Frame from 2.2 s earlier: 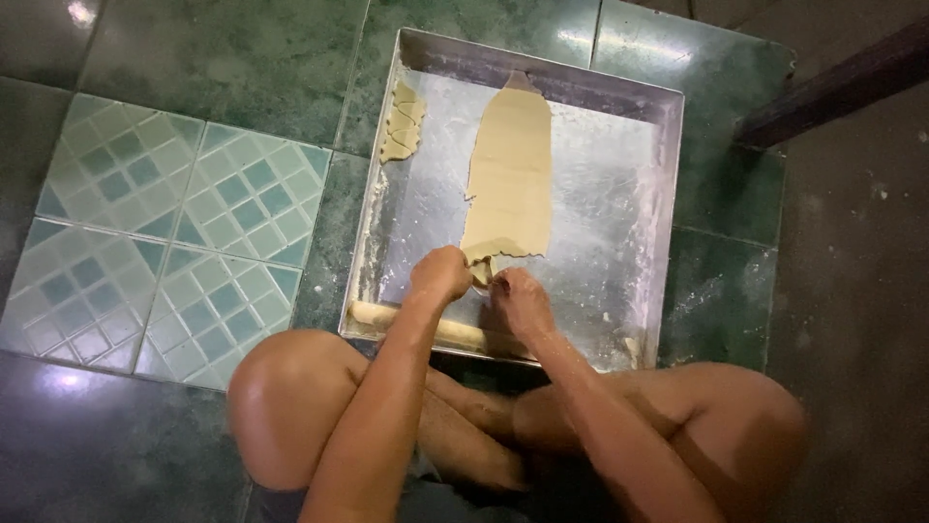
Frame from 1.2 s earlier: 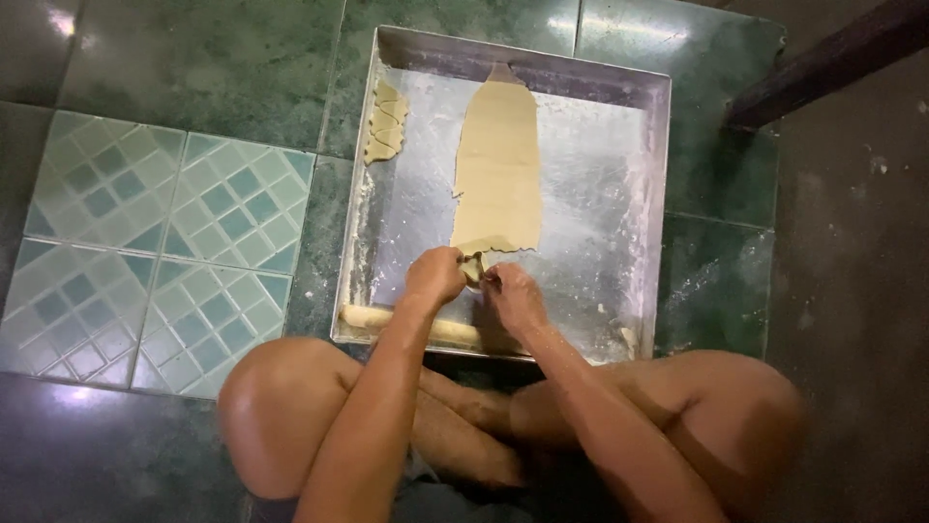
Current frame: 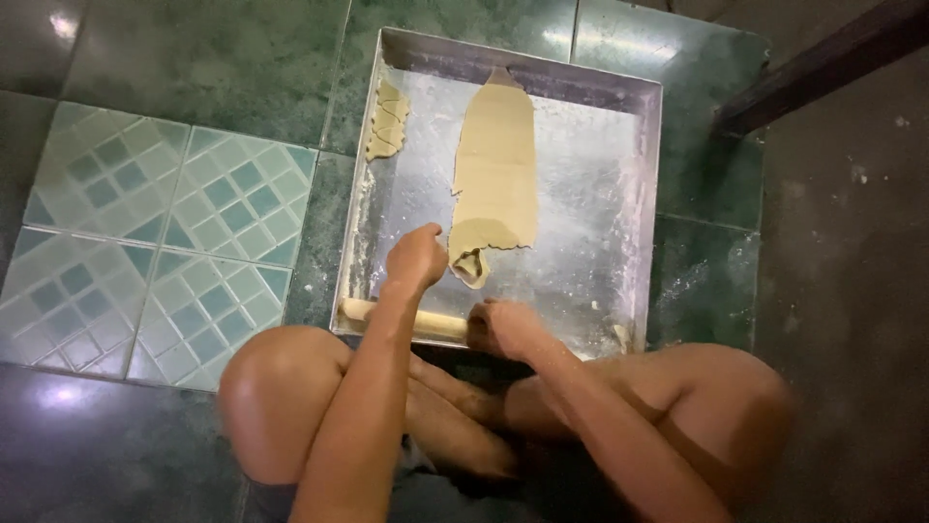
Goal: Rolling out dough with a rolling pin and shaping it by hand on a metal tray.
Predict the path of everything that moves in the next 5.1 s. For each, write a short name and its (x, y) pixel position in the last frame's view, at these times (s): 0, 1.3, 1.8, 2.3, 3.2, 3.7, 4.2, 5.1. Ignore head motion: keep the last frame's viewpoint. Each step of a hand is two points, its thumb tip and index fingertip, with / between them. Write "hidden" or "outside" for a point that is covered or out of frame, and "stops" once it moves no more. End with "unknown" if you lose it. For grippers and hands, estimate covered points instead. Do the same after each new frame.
wooden rolling pin: (443, 324) (483, 270) (483, 262) (480, 265) (474, 276) (478, 273) stops
left hand: (437, 248)/(436, 234) (440, 221)/(434, 195) (449, 198)/(440, 172) (446, 196)/(441, 175) (428, 232)/(415, 223) (438, 213)/(432, 199) (437, 235)/(421, 220) (441, 213)/(433, 194)
right hand: (484, 336)/(478, 324) (496, 264)/(516, 238) (507, 245)/(525, 224) (512, 245)/(526, 227) (493, 275)/(505, 253) (508, 256)/(519, 236) (499, 274)/(511, 252) (511, 253)/(526, 234)

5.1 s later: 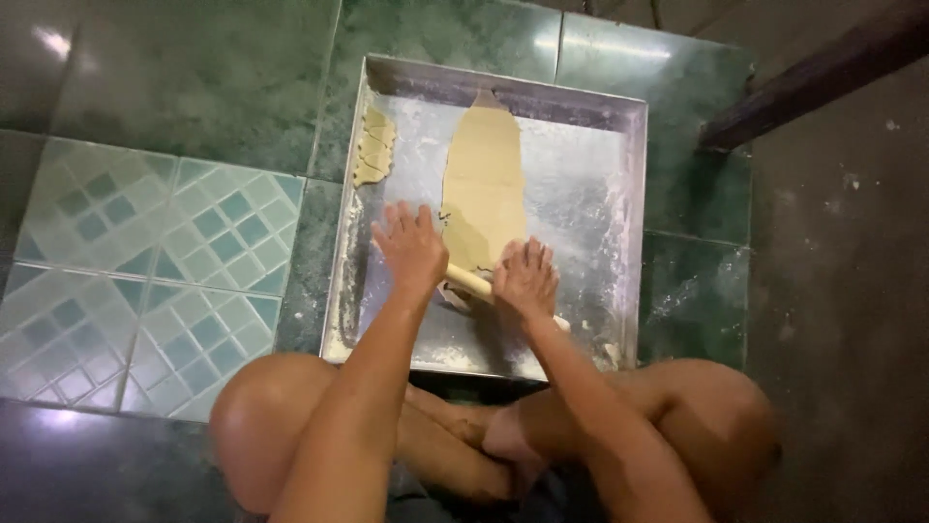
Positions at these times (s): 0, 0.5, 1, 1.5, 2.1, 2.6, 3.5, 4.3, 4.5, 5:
wooden rolling pin: (470, 282) (460, 339) stops
small metal cookie cutter: (459, 292) (474, 287) (472, 283) (449, 283) (417, 282) (421, 276) (422, 273) (421, 264) (418, 263) (413, 258)
thin strip of scrap dough: hidden hidden hidden (467, 286) (466, 278) (471, 274) (469, 280) (456, 263) (449, 261) (440, 255)
left hand: (430, 229)/(423, 211) (472, 278)/(452, 260) (469, 273)/(457, 270) (425, 255)/(418, 259) (417, 270)/(413, 270) (425, 265)/(420, 267) (423, 262)/(418, 263) (418, 258)/(417, 260) stops
right hand: (500, 267)/(515, 247) (489, 312)/(509, 284) (494, 309)/(509, 289) (494, 302)/(499, 289) (485, 282)/(491, 280) (491, 276)/(488, 274) (483, 280)/(486, 275) (457, 251)/(459, 247) (446, 226)/(450, 221) (489, 279)/(477, 261)

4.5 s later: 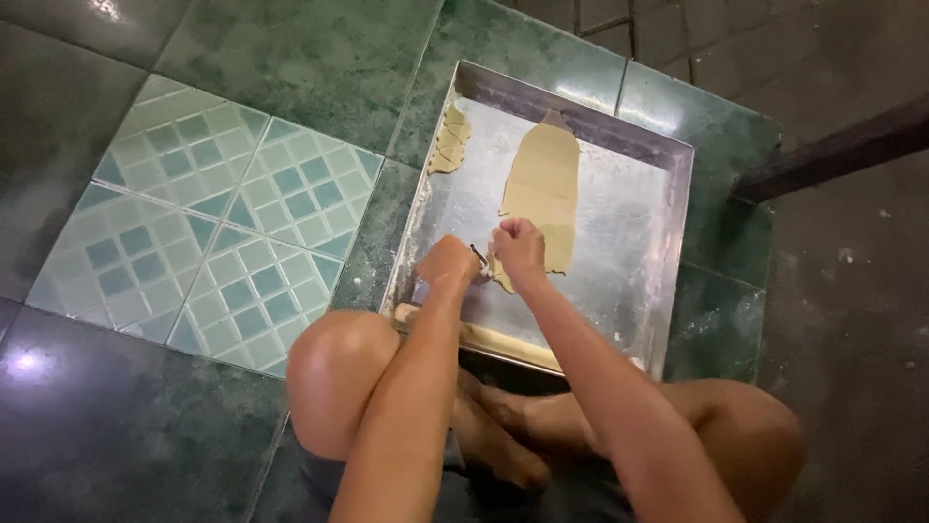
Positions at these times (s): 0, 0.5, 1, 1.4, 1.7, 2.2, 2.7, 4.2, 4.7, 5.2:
left hand: (466, 256)/(460, 259) (463, 256)/(459, 261) (462, 255)/(458, 259) (466, 256)/(461, 258) (470, 253)/(462, 258) (473, 254)/(462, 260) (469, 259)/(463, 265) (472, 254)/(464, 258) (523, 246)/(522, 256) (509, 299)/(515, 256)
right hand: (495, 233)/(498, 229) (527, 288)/(518, 269) (516, 284)/(512, 276) (508, 285)/(509, 271) (510, 290)/(510, 271) (512, 293)/(509, 279) (512, 287)/(512, 278) (516, 279)/(513, 274) (517, 269)/(516, 267) (515, 285)/(518, 294)

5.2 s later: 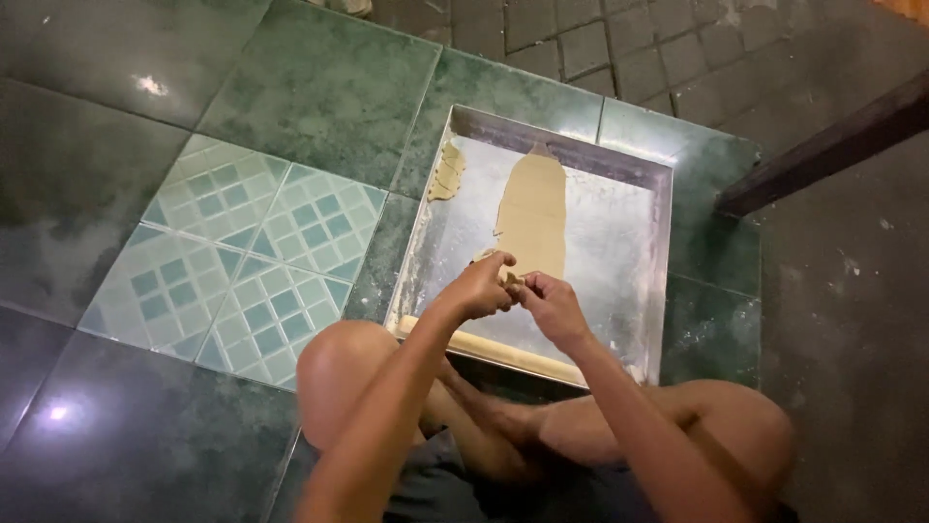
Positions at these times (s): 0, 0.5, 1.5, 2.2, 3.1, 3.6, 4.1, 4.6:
small cut-out dough shape: (508, 276) (478, 236) hidden hidden hidden hidden hidden (450, 204)
left hand: (507, 300)/(511, 263) (445, 213)/(433, 200) (430, 158)/(417, 154) stops
right hand: (511, 287)/(515, 296) (483, 238)/(483, 238) (464, 244)/(466, 245) (434, 241)/(425, 221) (465, 241)/(478, 249) (440, 212)/(444, 205) (427, 207)/(435, 196) (464, 200)/(458, 203)

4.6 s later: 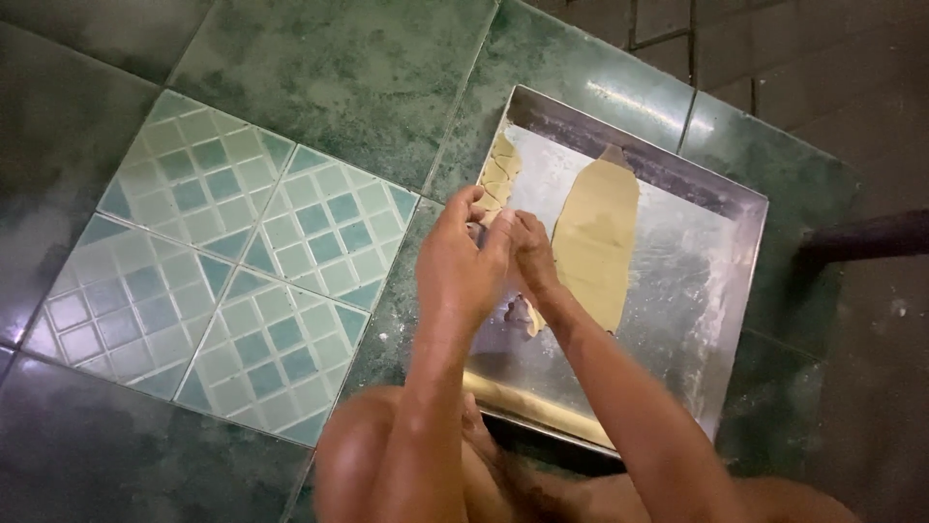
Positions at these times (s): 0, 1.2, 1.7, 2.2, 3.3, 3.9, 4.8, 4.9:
small metal cookie cutter: (517, 312) (518, 331) (527, 355) (534, 339) (529, 334) (527, 329) (519, 330) (513, 374)
thin strip of scrap dough: (533, 320) (533, 320) hidden hidden (525, 335) (520, 329) (523, 366) (549, 365)
left hand: (507, 217)/(479, 193) (516, 331)/(522, 302) (515, 373)/(519, 360) (517, 334)/(513, 333) (515, 324)/(504, 323) (512, 319)/(503, 321) (517, 326)/(488, 312) (505, 338)/(488, 327)
right hand: (512, 222)/(502, 219) (546, 367)/(549, 360) (552, 369)/(562, 353) (527, 350)/(541, 330) (540, 329)/(543, 329) (539, 329)/(540, 325) (542, 388)/(542, 379) (564, 380)/(563, 377)

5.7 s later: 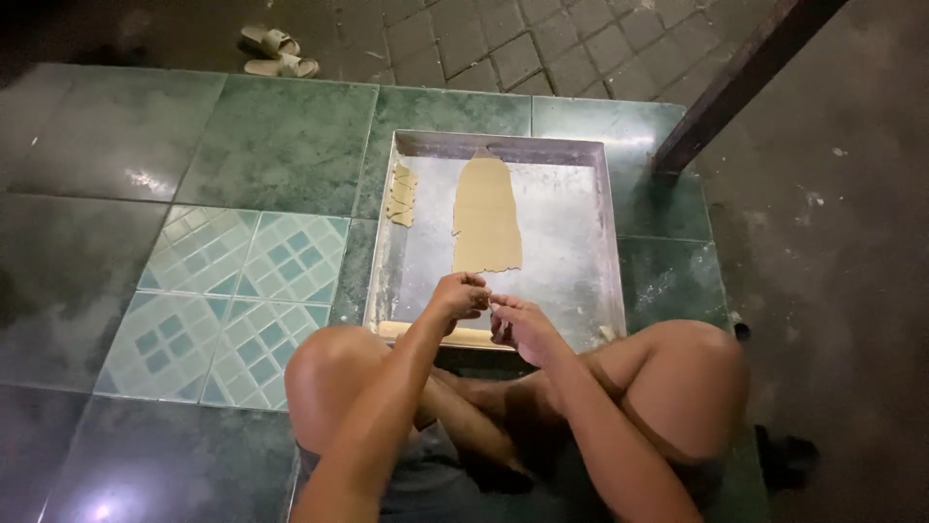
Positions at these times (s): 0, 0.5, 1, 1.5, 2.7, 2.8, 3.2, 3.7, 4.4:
thin strip of scrap dough: (488, 299) (485, 293) (473, 293) (474, 253) stops
left hand: (489, 296)/(482, 283) (477, 283)/(470, 264) (475, 282)/(468, 261) (456, 242)/(449, 234) (478, 231)/(472, 230) (479, 227)/(473, 228) (476, 232)/(472, 226) (475, 233)/(472, 227) (468, 231)/(468, 225)
right hand: (492, 307)/(488, 298) (491, 306)/(482, 310) (476, 317)/(474, 319) (483, 281)/(485, 282) (471, 276)/(479, 278) (470, 277)/(480, 279) (472, 272)/(481, 271) (477, 267)/(480, 272) (486, 259)/(485, 266)

